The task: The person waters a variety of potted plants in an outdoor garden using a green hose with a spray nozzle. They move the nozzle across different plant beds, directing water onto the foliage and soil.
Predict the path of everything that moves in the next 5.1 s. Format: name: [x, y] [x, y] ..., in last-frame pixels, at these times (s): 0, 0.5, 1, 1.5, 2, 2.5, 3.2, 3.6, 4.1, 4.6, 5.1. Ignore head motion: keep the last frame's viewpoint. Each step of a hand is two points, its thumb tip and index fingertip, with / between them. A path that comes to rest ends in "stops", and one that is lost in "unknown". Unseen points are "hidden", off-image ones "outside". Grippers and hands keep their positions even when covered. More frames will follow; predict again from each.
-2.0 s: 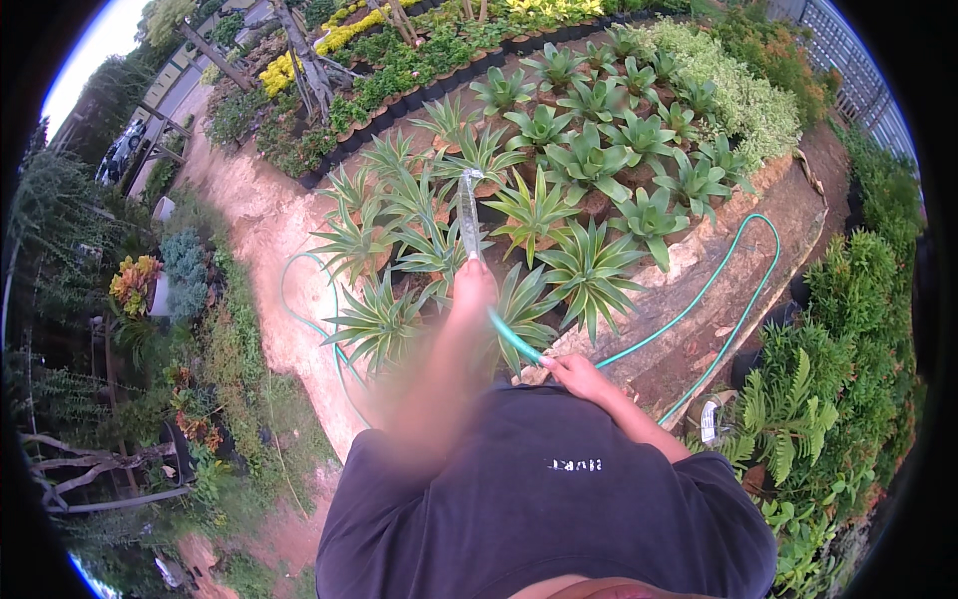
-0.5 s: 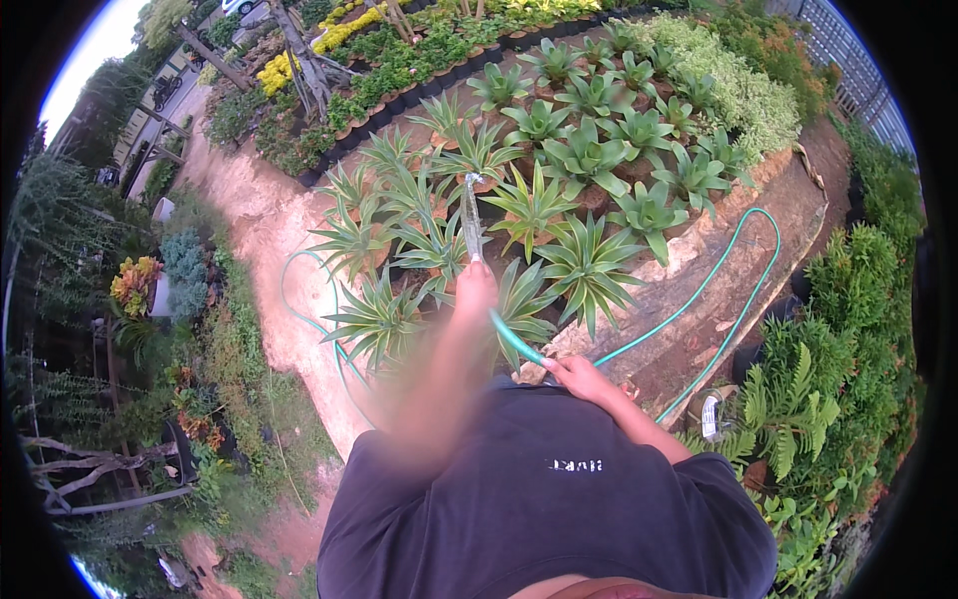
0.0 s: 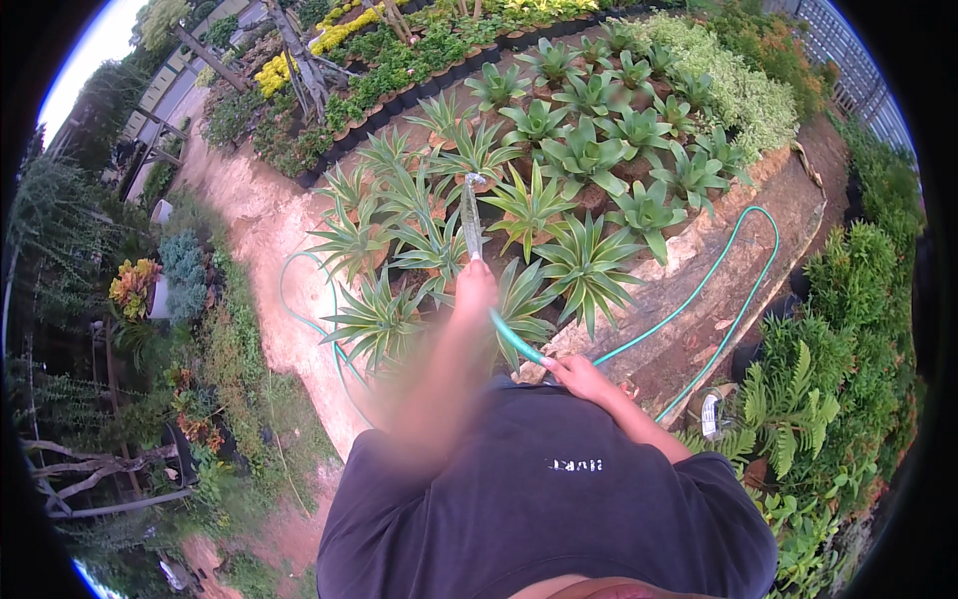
green garden hose: [513, 338] [512, 338] [511, 335] [508, 329] [506, 327] [503, 320] [500, 307] [497, 304] [478, 298] [447, 294] [424, 291]
left hand: [477, 256]/[485, 270] [477, 256]/[486, 270] [478, 248]/[488, 263] [473, 240]/[483, 256] [470, 241]/[478, 252] [458, 229]/[471, 242] [453, 212]/[464, 225] [450, 208]/[460, 220] [433, 207]/[442, 219] unknown
right hand: [546, 360]/[563, 382] [545, 361]/[559, 381] [544, 356]/[559, 379] [542, 350]/[559, 373] [540, 350]/[556, 370] [537, 342]/[553, 363] [532, 331]/[550, 353] [529, 328]/[546, 349] [510, 326]/[527, 347] [474, 321]/[495, 344] [452, 321]/[475, 342]

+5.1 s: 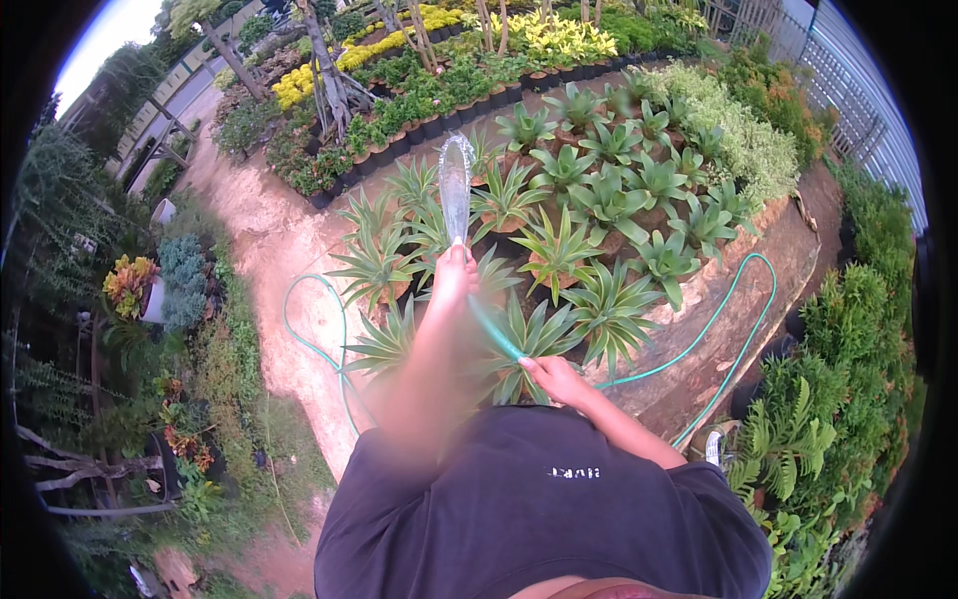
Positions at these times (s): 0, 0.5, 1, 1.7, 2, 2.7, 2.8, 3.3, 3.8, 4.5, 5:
green garden hose: [494, 331] [490, 335] [488, 338] [484, 341] [484, 342] [480, 345] [480, 346] [479, 351] [478, 354] [479, 354] [468, 355]
left hand: [458, 241]/[468, 256] [456, 246]/[465, 259] [456, 254]/[463, 264] [456, 254]/[463, 267] [458, 254]/[465, 267] [451, 258]/[458, 272] [451, 259]/[458, 272] [449, 266]/[457, 278] [448, 268]/[456, 281] [447, 269]/[455, 282] [420, 281]/[429, 290]
right hand: [522, 361]/[536, 382] [519, 363]/[523, 375] [515, 366]/[529, 385] [509, 367]/[528, 388] [509, 367]/[526, 388] [506, 372]/[524, 392] [506, 372]/[524, 393] [507, 378]/[524, 397] stops

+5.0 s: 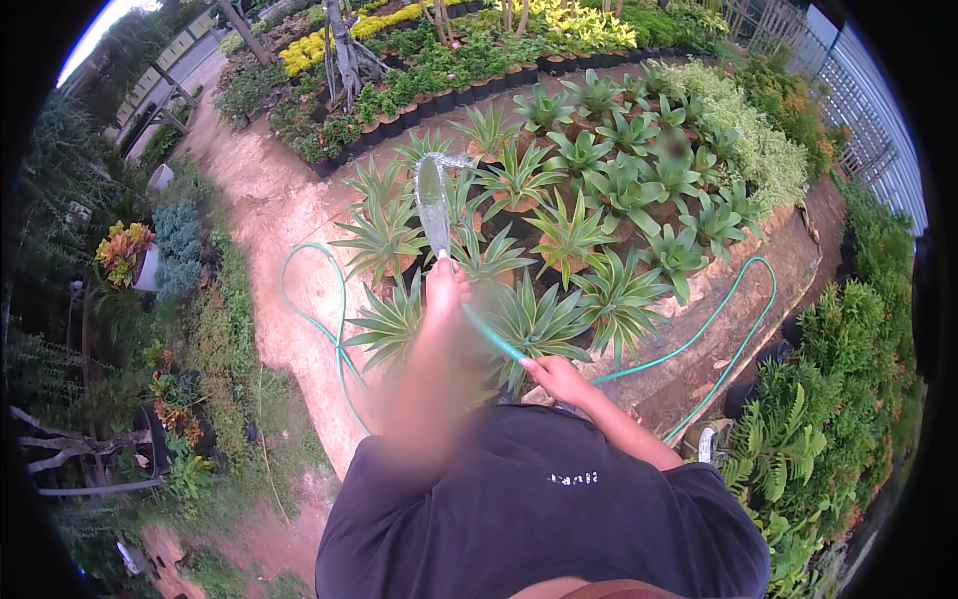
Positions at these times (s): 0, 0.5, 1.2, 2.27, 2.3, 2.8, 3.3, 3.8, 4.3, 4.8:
green garden hose: [491, 335] [481, 340] [482, 341] [479, 348] [479, 348] [478, 336] [490, 335] [513, 344] [524, 344] [519, 361]
left hand: [444, 255]/[453, 265] [432, 263]/[441, 272] [433, 266]/[441, 275] [427, 272]/[437, 281] [427, 269]/[437, 279] [422, 256]/[433, 265] [407, 239]/[420, 250] [410, 235]/[420, 245] [433, 225]/[444, 236] [437, 235]/[447, 247]
right hand: [524, 362]/[539, 382] [516, 365]/[534, 384] [517, 367]/[533, 385] [516, 374]/[533, 391] [516, 372]/[533, 389] [514, 360]/[528, 376] [533, 376]/[545, 376] [603, 394]/[618, 399] [611, 404]/[629, 420] [610, 410]/[630, 421]

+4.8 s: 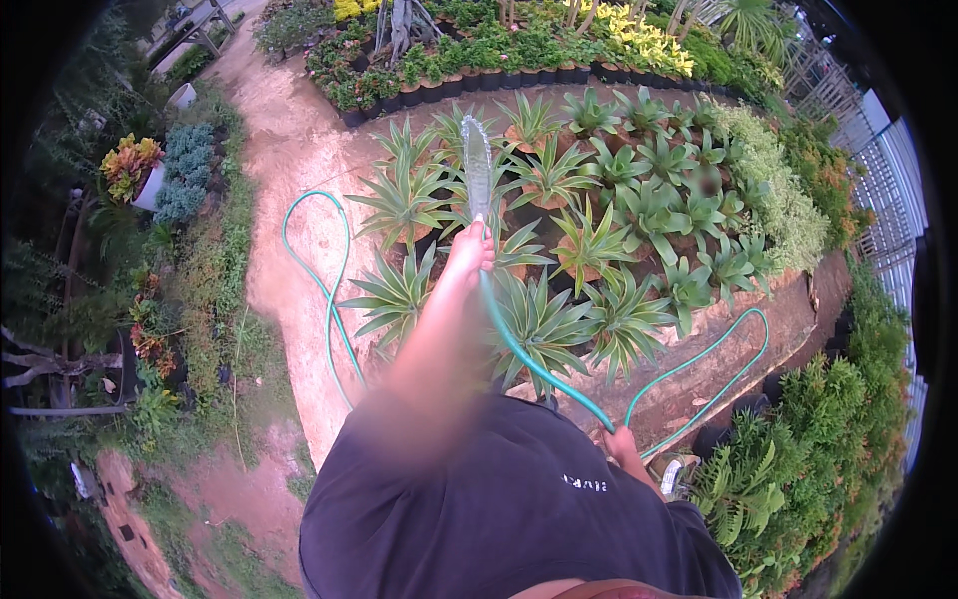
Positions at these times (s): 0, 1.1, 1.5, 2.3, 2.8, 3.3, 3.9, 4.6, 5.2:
green garden hose: [528, 362] [533, 429] [537, 446] [525, 426] [519, 438] [509, 458] [516, 427] stops
left hand: [479, 218]/[487, 233] [474, 303]/[487, 318] [481, 316]/[498, 333] [489, 283]/[503, 297] [481, 301]/[491, 314] [485, 299]/[494, 316] [475, 293]/[487, 311] [481, 306]/[494, 325] [485, 310]/[496, 327]
right hand: [599, 426]/[614, 441] [610, 465]/[618, 474] [605, 485]/[609, 496] [585, 481]/[590, 484] [584, 475]/[594, 488] [575, 477]/[582, 475] [554, 466]/[557, 465] stops

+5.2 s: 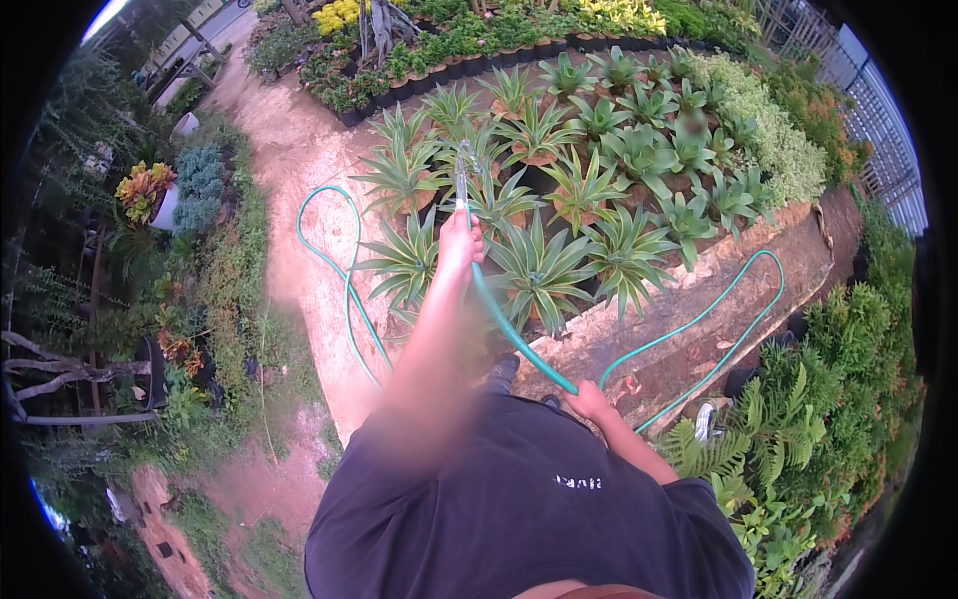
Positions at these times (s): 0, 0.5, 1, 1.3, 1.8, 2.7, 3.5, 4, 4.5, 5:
green garden hose: [513, 337] [510, 336] [516, 362] [523, 385] [536, 403] [541, 411] [539, 420] stops
left hand: [460, 206]/[474, 221] [457, 205]/[471, 221] [469, 237]/[480, 253] [479, 265]/[488, 281] [492, 288]/[502, 304] [506, 294]/[517, 312] [506, 306]/[515, 326] [505, 307]/[514, 325] [498, 308]/[508, 325] [484, 316]/[496, 331]
right hand: [563, 391]/[568, 393] [562, 390]/[566, 392] [568, 399]/[573, 402] [577, 414]/[588, 417] [588, 429]/[601, 433] stops

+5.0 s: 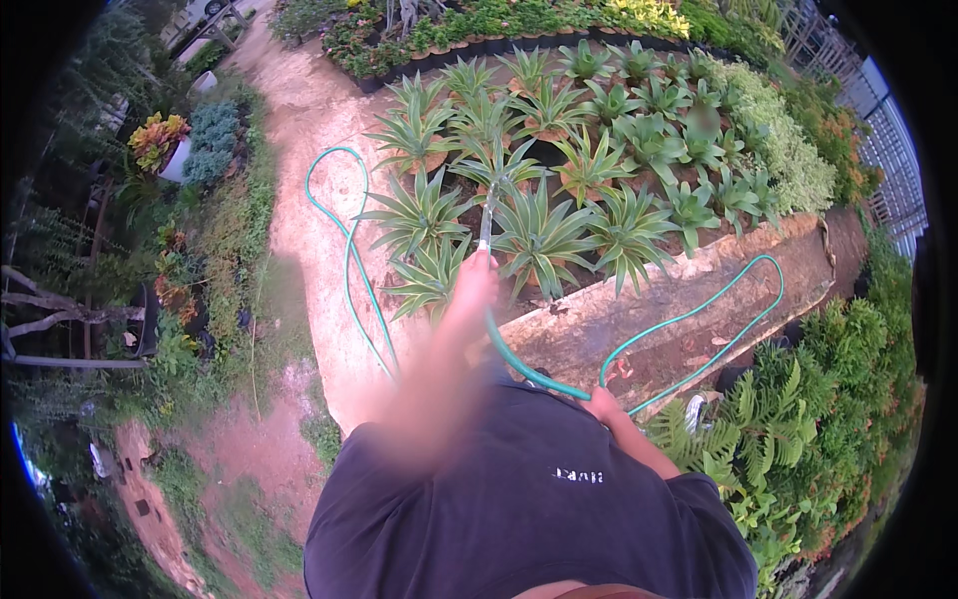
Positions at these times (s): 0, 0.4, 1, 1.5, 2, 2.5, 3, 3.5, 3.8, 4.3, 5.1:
green garden hose: [522, 368] [519, 369] [519, 373] [518, 376] [515, 405] [488, 410] [412, 395] [381, 410] [361, 435] [338, 451] [311, 436]
right hand: [576, 398]/[590, 403] [574, 397]/[587, 403] [575, 399]/[586, 404] [577, 401]/[587, 406] [571, 419]/[580, 421] [552, 431]/[558, 436] [477, 441]/[489, 447] [427, 464]/[435, 471] [399, 490]/[407, 496] [373, 503]/[384, 512] [338, 490]/[349, 496]

